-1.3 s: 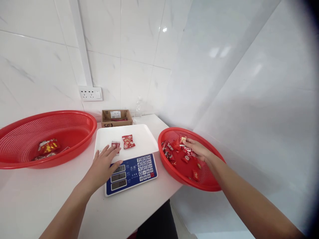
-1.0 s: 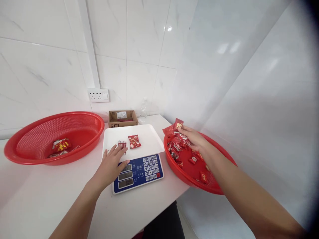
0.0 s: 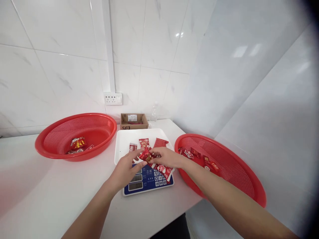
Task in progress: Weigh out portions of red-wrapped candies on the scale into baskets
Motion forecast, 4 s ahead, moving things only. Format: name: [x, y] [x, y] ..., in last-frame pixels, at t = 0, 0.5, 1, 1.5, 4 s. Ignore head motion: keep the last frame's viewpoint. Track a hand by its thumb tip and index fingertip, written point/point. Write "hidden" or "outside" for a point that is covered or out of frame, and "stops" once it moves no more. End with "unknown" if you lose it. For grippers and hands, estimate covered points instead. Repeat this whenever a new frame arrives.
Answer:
red candy packet with gold lettering: [147, 155] [137, 152] [129, 146] [128, 144] [147, 149]
red candy packet with white cartoon print: [163, 170] [153, 147] [147, 140] stops
left hand: [143, 160]/[143, 150] [130, 149]/[131, 147] [123, 145]/[123, 143] [121, 144]/[121, 141] [130, 153]/[129, 147]
right hand: [151, 162]/[147, 159] [157, 139]/[154, 136] [154, 146]/[149, 140] [141, 151]/[136, 144] unknown

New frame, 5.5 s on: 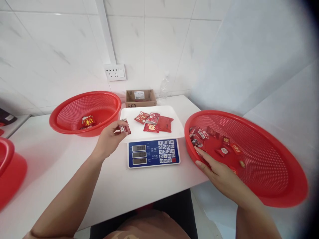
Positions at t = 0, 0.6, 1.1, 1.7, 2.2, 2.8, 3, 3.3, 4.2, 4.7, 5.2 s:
small red candy with white patterned ends: [123, 127] [107, 165] [113, 164] hidden hidden [110, 167] [105, 166] [109, 166] [114, 170] [113, 181] [147, 198]
red candy packet with gold lettering: [152, 127] [152, 127] [152, 127] [153, 128] [137, 125] [111, 153] [109, 154] [113, 160] [117, 163] [117, 172] [154, 192]
small narrow red candy: hidden hidden hidden hidden hidden hidden hidden [226, 146] [191, 120] [146, 127] [146, 127]
left hand: [128, 132]/[128, 126] [109, 160]/[107, 146] [117, 159]/[116, 156] [151, 132]/[152, 125] [137, 125]/[138, 125] [110, 159]/[112, 152] [105, 160]/[108, 150] [108, 159]/[111, 147] [112, 161]/[115, 152] [116, 172]/[121, 166] [156, 200]/[158, 196]
right hand: [198, 159]/[194, 147] [197, 161]/[194, 147] [197, 159]/[195, 147] [196, 158]/[194, 146] [197, 159]/[193, 146] [224, 145]/[224, 140] [226, 148]/[227, 144] [222, 148]/[222, 146] [192, 122]/[190, 120] [170, 143]/[163, 135] [157, 190]/[158, 197]

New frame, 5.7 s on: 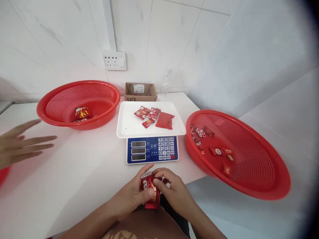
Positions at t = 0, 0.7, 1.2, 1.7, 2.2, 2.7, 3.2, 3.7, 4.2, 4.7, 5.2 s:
small red candy with white patterned ends: [147, 182] [212, 155] [205, 148] [199, 140] [197, 138] [196, 137] [197, 138] [197, 138] [200, 129] [148, 116] [148, 116]
red candy packet with gold and white print: [142, 112] [142, 112] [142, 112] [142, 112] [146, 112] [134, 104] hidden hidden hidden hidden hidden
plain red candy packet: [165, 120] [165, 120] [165, 120] [165, 120] [165, 120] [165, 120] [165, 120] [156, 109] hidden hidden hidden
red candy packet with gold lettering: [153, 196] [212, 164] [217, 156] [202, 142] [201, 141] [199, 141] [199, 141] [200, 142] [207, 134] [159, 120] [159, 120]
red candy packet with white cartoon print: [154, 114] [154, 114] [154, 114] [154, 114] [155, 115] [137, 103] hidden hidden hidden hidden hidden
red plastic basket: hidden [5, 138] outside [44, 117] [48, 111] stops
left hand: [153, 186]/[152, 164] [142, 181]/[143, 161] [58, 136]/[53, 123] [117, 126]/[113, 116] [159, 123]/[157, 110] [136, 106]/[138, 104] [145, 110]/[141, 103] [149, 115]/[157, 110] [98, 128]/[106, 119] [119, 142]/[121, 133] [123, 147]/[125, 140]
right hand: [156, 178]/[156, 181] [204, 160]/[211, 159] [210, 152]/[211, 150] [201, 141]/[197, 137] [200, 141]/[195, 137] [200, 141]/[195, 138] [200, 142]/[195, 137] [200, 142]/[195, 138] [201, 132]/[197, 128] [169, 108]/[169, 100] [201, 136]/[202, 129]

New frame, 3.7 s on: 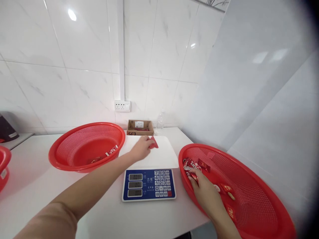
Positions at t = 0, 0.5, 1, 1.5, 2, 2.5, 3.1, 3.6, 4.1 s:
small red candy with white patterned ends: [190, 172] [188, 162] [146, 148] stops
red candy packet with gold lettering: [194, 177] [195, 167] [155, 154] stops
long red wrapped candy: hidden hidden hidden hidden [201, 172] [201, 161] [140, 156] stops
red and black wrapped candy: hidden hidden hidden hidden [202, 165] [202, 152] [156, 146] stops
left hand: [147, 148]/[154, 144] [103, 158]/[110, 150] [120, 172]/[122, 163] [122, 177]/[125, 170] [122, 178]/[125, 172] [122, 177]/[124, 172] stops
right hand: [192, 175]/[188, 171] [189, 164]/[187, 161] [163, 142]/[163, 135] [196, 170]/[197, 163] [195, 167]/[195, 164] [196, 155]/[195, 154] [153, 151]/[152, 148] [155, 145]/[156, 138] [150, 155]/[147, 149]

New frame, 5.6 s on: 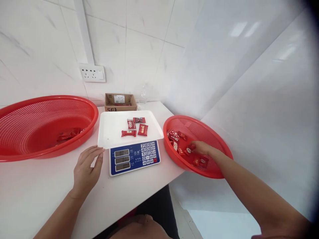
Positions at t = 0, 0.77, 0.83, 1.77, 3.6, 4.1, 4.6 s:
small red and orange candy: hidden hidden [185, 147] [134, 129] stops

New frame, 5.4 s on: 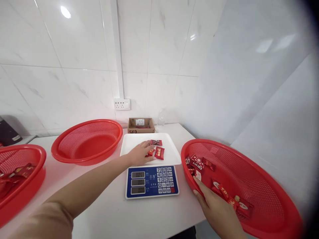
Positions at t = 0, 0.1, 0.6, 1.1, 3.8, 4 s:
shiny red and gold candy: hidden hidden hidden hidden [200, 161] [202, 149]
left hand: [155, 158]/[154, 147] [157, 156]/[155, 150] [138, 141]/[133, 141] [132, 141]/[130, 134] [124, 171]/[125, 166] [123, 171]/[126, 167]
right hand: [199, 189]/[195, 178] [199, 189]/[194, 178] [199, 189]/[194, 178] [199, 189]/[193, 178] [192, 162]/[192, 159] [197, 151]/[195, 151]

